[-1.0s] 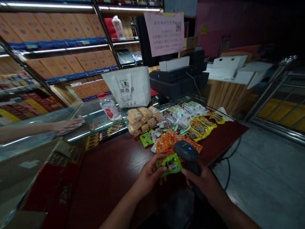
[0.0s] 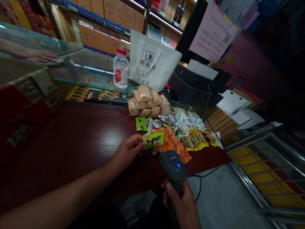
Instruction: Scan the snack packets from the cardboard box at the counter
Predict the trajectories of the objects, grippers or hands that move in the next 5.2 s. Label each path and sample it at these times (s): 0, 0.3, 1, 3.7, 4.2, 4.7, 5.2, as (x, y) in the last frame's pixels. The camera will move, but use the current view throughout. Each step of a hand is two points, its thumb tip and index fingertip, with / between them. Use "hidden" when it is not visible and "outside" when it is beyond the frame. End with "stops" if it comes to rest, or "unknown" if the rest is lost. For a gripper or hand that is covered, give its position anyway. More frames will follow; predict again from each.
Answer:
handheld barcode scanner: (173, 169) (172, 171) (174, 172) hidden hidden (162, 162) (133, 131)
green snack packet: (142, 124) (142, 124) (142, 124) (140, 123) (131, 127) (110, 133) (110, 143)
left hand: (149, 143)/(145, 144) (149, 146)/(146, 147) (147, 147)/(145, 149) (142, 127)/(138, 126) (129, 121)/(125, 124) (112, 131)/(109, 123) (114, 141)/(119, 128)

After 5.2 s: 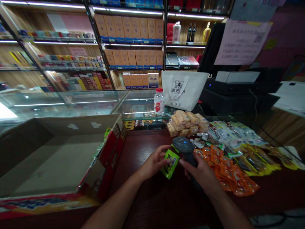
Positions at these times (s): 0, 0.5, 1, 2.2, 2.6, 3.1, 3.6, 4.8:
handheld barcode scanner: (185, 151) (191, 152) (193, 152) (187, 166) (186, 171) (187, 171) (189, 172) (198, 166)
green snack packet: (170, 163) (177, 164) (177, 157) (163, 143) (157, 140) (79, 108) hidden hidden
green snack packet: (179, 145) (179, 145) (179, 145) (179, 145) (179, 145) (179, 145) (179, 145) (163, 147)
left hand: (173, 162)/(171, 149) (173, 167)/(172, 157) (171, 161)/(169, 159) (159, 147)/(158, 147) (154, 144)/(152, 145) (73, 118)/(66, 118) (99, 136)/(88, 135) (164, 150)/(159, 147)
right hand: (179, 160)/(183, 159) (183, 162)/(187, 160) (185, 162)/(190, 162) (182, 171)/(184, 177) (182, 179)/(182, 179) unknown

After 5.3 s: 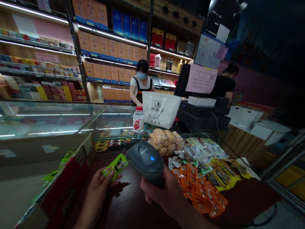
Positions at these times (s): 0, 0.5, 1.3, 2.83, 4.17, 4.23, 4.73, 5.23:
handheld barcode scanner: (148, 165) (153, 170) (146, 182) (148, 181) (152, 176) (151, 176) (194, 165) (267, 183)
green snack packet: (116, 166) (126, 171) (122, 169) (124, 169) (64, 166) (64, 166) hidden hidden
orange snack packet: hidden hidden hidden hidden hidden hidden (181, 182) (191, 173)
left hand: (117, 171)/(112, 169) (122, 174)/(119, 176) (117, 174)/(116, 175) (120, 175)/(117, 177) (72, 138)/(67, 139) (74, 141)/(67, 140) (164, 198)/(171, 196) (194, 179)/(188, 179)
right hand: (141, 186)/(145, 181) (148, 181)/(150, 181) (143, 197)/(147, 200) (144, 195)/(149, 198) (146, 188)/(150, 192) (147, 188)/(150, 190) (188, 175)/(186, 173) (258, 188)/(253, 188)

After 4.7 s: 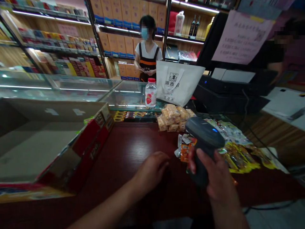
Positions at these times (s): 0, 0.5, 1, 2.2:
handheld barcode scanner: (204, 140) (302, 173) (277, 171) (186, 150)
orange snack packet: (186, 153) (198, 148) (193, 148) (171, 169)
left hand: (167, 163)/(174, 163) (200, 154)/(193, 153) (186, 148)/(182, 150) (167, 173)/(162, 171)
right hand: (194, 148)/(193, 146) (284, 176)/(276, 174) (264, 174)/(259, 174) (175, 161)/(180, 159)

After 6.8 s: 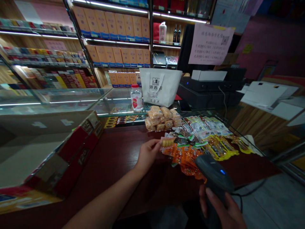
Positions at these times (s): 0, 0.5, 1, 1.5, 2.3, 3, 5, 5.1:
handheld barcode scanner: (215, 177) (179, 165) (168, 151) (170, 153) (160, 161) (159, 161) (160, 169) (160, 168)
orange snack packet: (167, 142) (141, 148) (155, 158) (154, 165) (143, 146) (143, 145) hidden hidden
left hand: (162, 143)/(164, 144) (136, 145)/(137, 148) (142, 168)/(149, 165) (148, 167)/(148, 161) (143, 153)/(139, 154) (143, 152)/(140, 154) (62, 131)/(59, 130) (65, 121)/(67, 117)
right hand: (206, 186)/(201, 192) (173, 173)/(171, 178) (158, 157)/(164, 161) (159, 160)/(165, 166) (154, 170)/(153, 178) (153, 170)/(153, 177) (156, 179)/(152, 188) (156, 178)/(153, 191)

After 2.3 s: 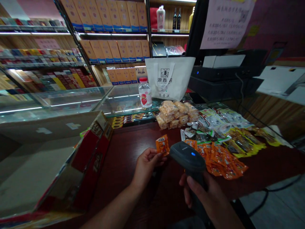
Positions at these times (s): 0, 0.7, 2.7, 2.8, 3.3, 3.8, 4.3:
handheld barcode scanner: (189, 162) (188, 162) (189, 171) (189, 170) (234, 175) (247, 173) (212, 164)
orange snack packet: hidden hidden (194, 151) (194, 151) (197, 147) (187, 137) (164, 150)
left hand: (164, 153)/(159, 154) (164, 153)/(160, 155) (71, 136)/(68, 135) (73, 124)/(75, 119) (192, 158)/(195, 150) (187, 142)/(187, 139) (161, 154)/(160, 152)
right hand: (186, 174)/(183, 182) (185, 174)/(182, 181) (189, 185)/(183, 193) (189, 183)/(184, 196) (229, 191)/(216, 191) (238, 185)/(230, 193) (208, 177)/(203, 181)

